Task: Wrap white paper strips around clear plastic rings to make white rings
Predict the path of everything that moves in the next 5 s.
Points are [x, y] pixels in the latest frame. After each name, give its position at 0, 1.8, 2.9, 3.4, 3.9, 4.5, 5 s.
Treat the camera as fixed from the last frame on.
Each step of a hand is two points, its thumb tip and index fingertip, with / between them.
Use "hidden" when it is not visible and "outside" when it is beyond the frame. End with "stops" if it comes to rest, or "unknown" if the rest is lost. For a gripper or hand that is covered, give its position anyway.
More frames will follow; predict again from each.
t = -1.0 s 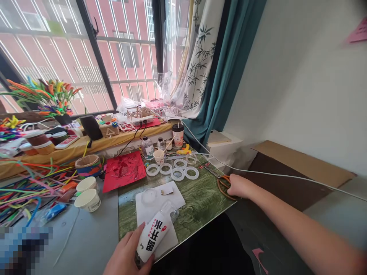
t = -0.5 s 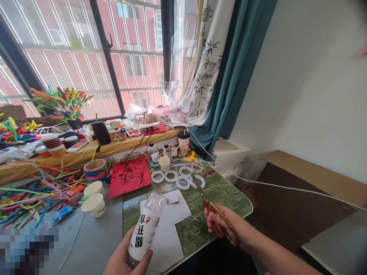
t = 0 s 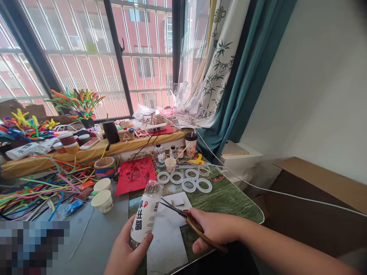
clear plastic bottle with white label: [145, 215] [149, 217] [138, 206] [113, 201] [113, 201] [113, 201] [122, 204]
bronze-handled scissors: [189, 220] [190, 225] [179, 218] [150, 228] [157, 229] [156, 225] [166, 230]
left hand: [148, 229]/[142, 214] [144, 238]/[144, 211] [138, 229]/[133, 204] [163, 255]/[149, 219] [177, 248]/[158, 218] [171, 247]/[160, 219] [130, 229]/[118, 200]
right hand: [197, 257]/[186, 219] [175, 232]/[190, 244] [178, 230]/[182, 230] [138, 231]/[148, 239] [142, 251]/[154, 248] [150, 235]/[155, 245] [158, 240]/[166, 248]

